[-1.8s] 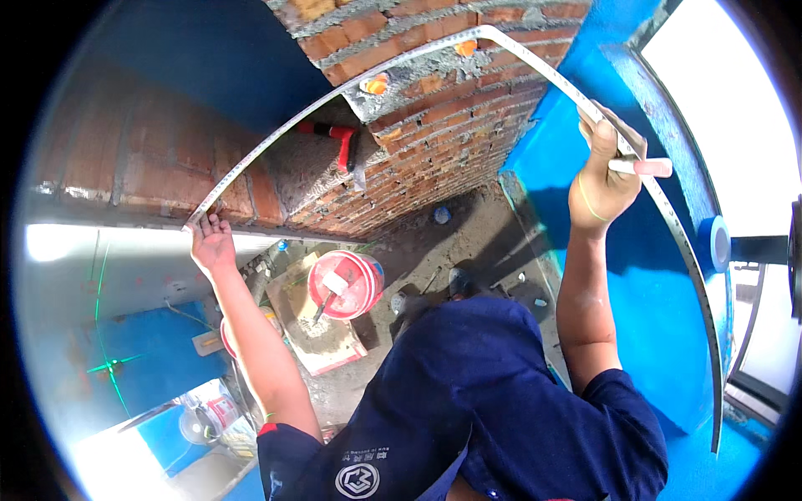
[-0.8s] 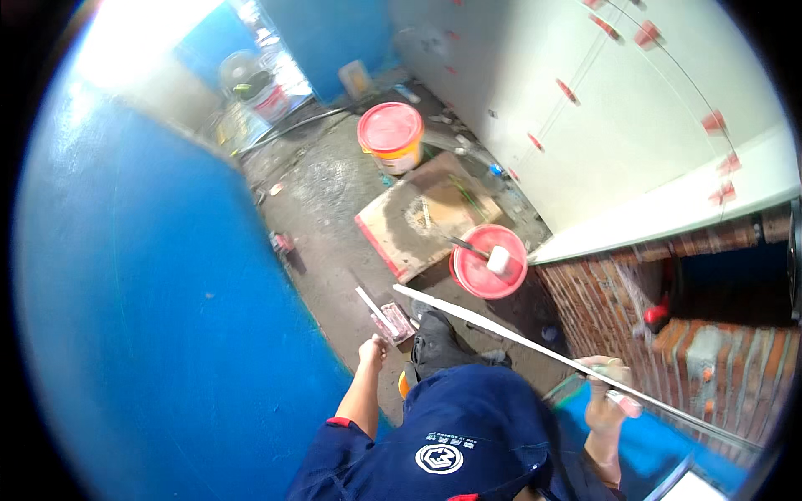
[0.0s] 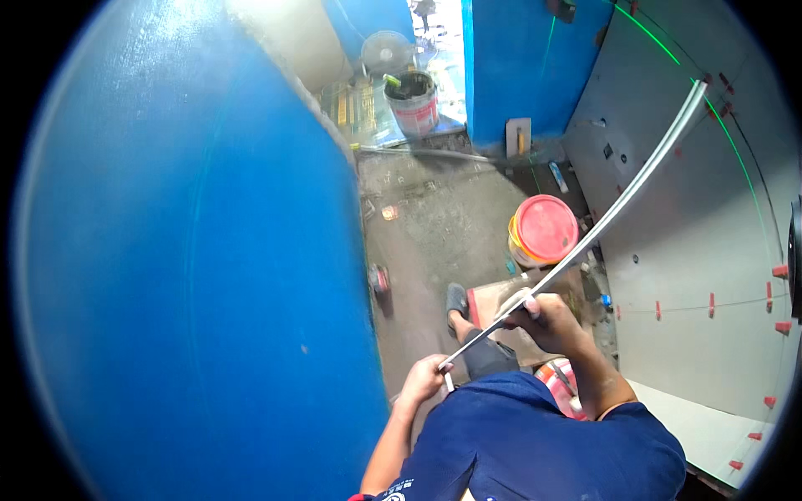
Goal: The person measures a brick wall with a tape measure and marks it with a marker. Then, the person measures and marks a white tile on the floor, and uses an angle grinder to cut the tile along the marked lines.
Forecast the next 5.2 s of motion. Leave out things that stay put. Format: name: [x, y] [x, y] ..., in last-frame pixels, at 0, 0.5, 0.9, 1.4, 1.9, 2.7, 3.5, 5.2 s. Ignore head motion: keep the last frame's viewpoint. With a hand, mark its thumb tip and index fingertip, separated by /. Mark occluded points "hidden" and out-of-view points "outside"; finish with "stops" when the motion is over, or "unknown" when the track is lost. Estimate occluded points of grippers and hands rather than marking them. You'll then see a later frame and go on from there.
white measuring tape strip: [526, 298] [325, 189] [358, 144] [388, 63] [410, 44] [429, 16] outside outside
red and white marker: [530, 304] [440, 139] [471, 115] [495, 141] hidden hidden outside outside
left hand: [451, 372]/[449, 357] [341, 215]/[346, 221] [360, 157]/[360, 165] [386, 67]/[387, 71] [410, 45]/[407, 49] [425, 17]/[424, 20] outside outside
right hand: [509, 322]/[508, 317] [431, 142]/[429, 140] [465, 119]/[472, 114] [485, 141]/[486, 151] [499, 51]/[502, 58] [476, 46]/[475, 54] outside outside

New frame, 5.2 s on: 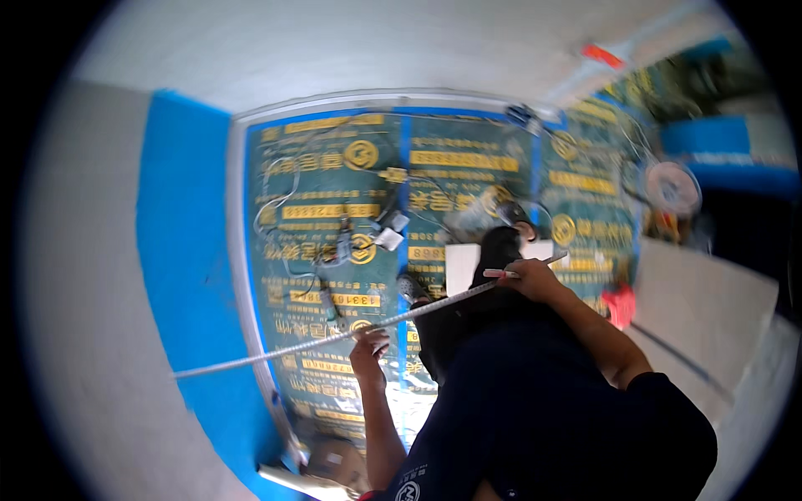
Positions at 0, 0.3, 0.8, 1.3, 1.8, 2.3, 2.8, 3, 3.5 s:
white measuring tape strip: [382, 323] [395, 324] [412, 294] [438, 264] [439, 267] stops
red and white marker: [501, 273] [475, 326] [521, 334] [504, 322] [519, 293] [509, 291] [511, 278] [523, 285] [533, 290]
left hand: [358, 337]/[377, 341] [400, 332]/[397, 315] [412, 296]/[405, 298] [435, 265]/[431, 268] [439, 266]/[439, 266] [442, 268]/[442, 268] [440, 269]/[442, 268] stops
right hand: [500, 285]/[512, 280] [472, 332]/[479, 332] [516, 331]/[516, 330] [500, 323]/[499, 326] [510, 291]/[507, 292] [500, 289]/[500, 290] [502, 276]/[502, 276] [519, 278]/[517, 277] [534, 280]/[533, 277]

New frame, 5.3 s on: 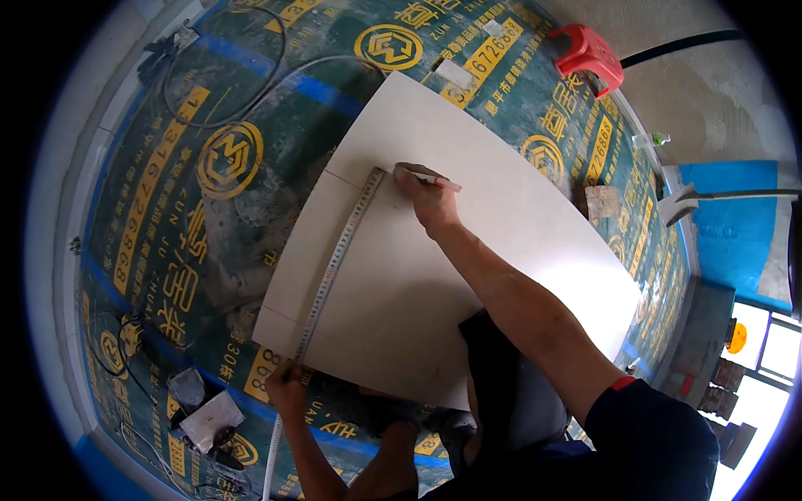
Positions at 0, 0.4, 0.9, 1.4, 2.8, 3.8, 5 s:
white measuring tape strip: [301, 351] [322, 357] [337, 362] [312, 342] [309, 359] [313, 356] [311, 348]
red and white marker: [432, 179] [453, 193] [429, 248] [372, 267] [396, 213] [454, 193] [485, 129]
left hand: [296, 373]/[294, 368] [315, 379]/[313, 373] [327, 383]/[325, 377] [301, 380]/[300, 374] [313, 368]/[310, 360] [311, 366]/[309, 360] [303, 378]/[299, 374]
right hand: [399, 174]/[400, 171] [420, 187]/[422, 184] [409, 242]/[405, 228] [369, 273]/[356, 256] [377, 210]/[371, 198] [429, 176]/[424, 162] [450, 117]/[447, 116]

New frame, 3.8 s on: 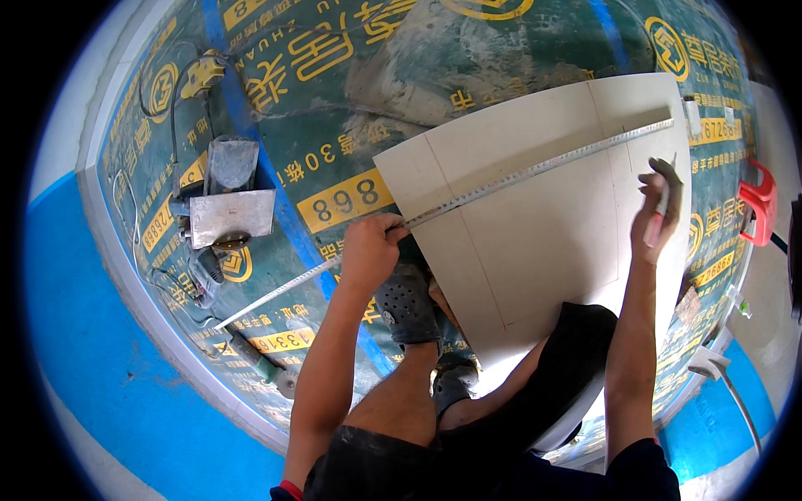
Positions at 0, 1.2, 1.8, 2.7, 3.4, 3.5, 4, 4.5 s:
white measuring tape strip: [411, 223] [406, 213] [395, 198] [365, 223] outside hidden outside outside
red and white marker: [660, 207] [688, 178] [686, 164] [680, 315] [672, 397] [667, 390] [662, 255] [659, 172]
left hand: [401, 232]/[403, 225] [376, 236]/[373, 229] [365, 223]/[369, 217] [295, 251]/[300, 229] unknown
right hand: [657, 176]/[658, 162] [676, 144]/[672, 140] [672, 132]/[668, 130] [686, 291]/[694, 285] [669, 388]/[688, 376] [665, 377]/[683, 371] [669, 238]/[670, 237] [666, 164]/[670, 160]

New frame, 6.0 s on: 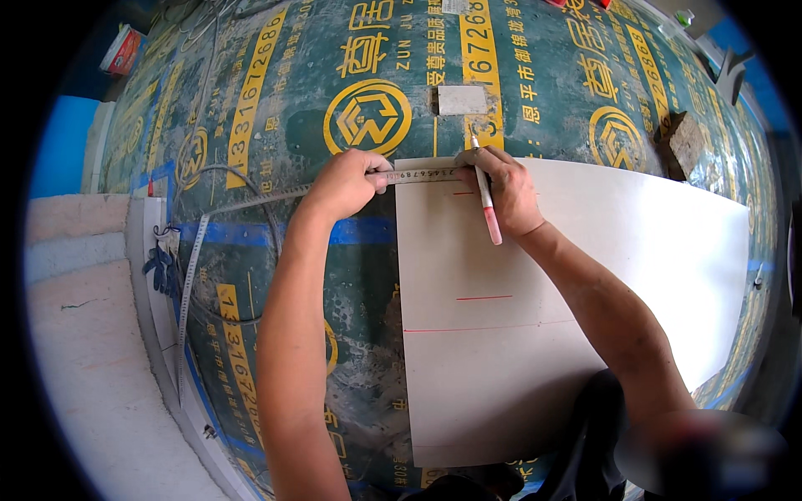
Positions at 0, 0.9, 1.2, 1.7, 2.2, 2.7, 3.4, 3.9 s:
white measuring tape strip: [251, 202] [270, 199] [266, 193] [266, 196] [266, 210] [269, 256] [273, 260] [279, 295]
red and white marker: [485, 194] [525, 229] [505, 221] [496, 211] [499, 231] [530, 220] [523, 208] [583, 328]
left hand: [380, 180]/[382, 183] [385, 175]/[384, 172] [385, 167]/[385, 166] [382, 169]/[382, 166] [386, 185]/[383, 183] [388, 234]/[386, 235] [389, 234]/[389, 235] [392, 283]/[391, 280]
right hand: [464, 175]/[465, 166] [497, 204]/[496, 191] [484, 193]/[487, 180] [474, 188]/[483, 180] [477, 206]/[486, 201] [491, 203]/[493, 198] [487, 193]/[489, 194] [547, 313]/[548, 310]

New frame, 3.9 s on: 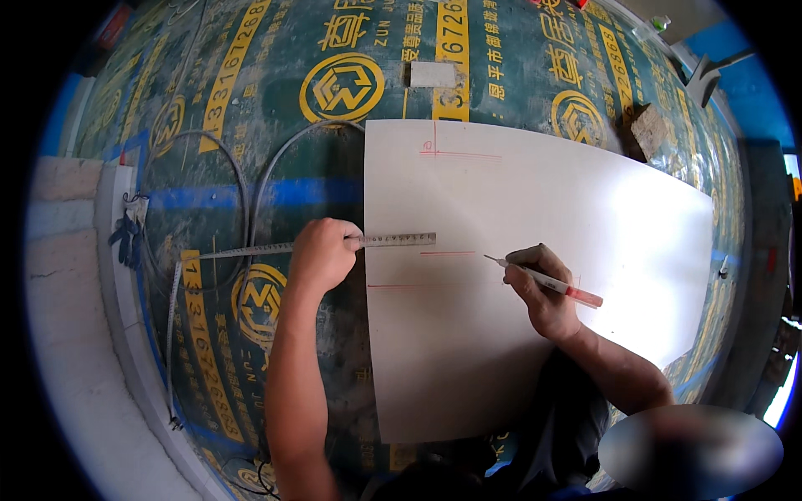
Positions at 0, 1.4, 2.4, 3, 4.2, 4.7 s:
red and white marker: [549, 282] [499, 265] [485, 281] [483, 285] [467, 287] [468, 290]
right hand: [511, 267]/[512, 265] [469, 247]/[469, 235] [460, 263]/[460, 248] [456, 266]/[456, 250] [448, 268]/[442, 251] [446, 270]/[443, 256]

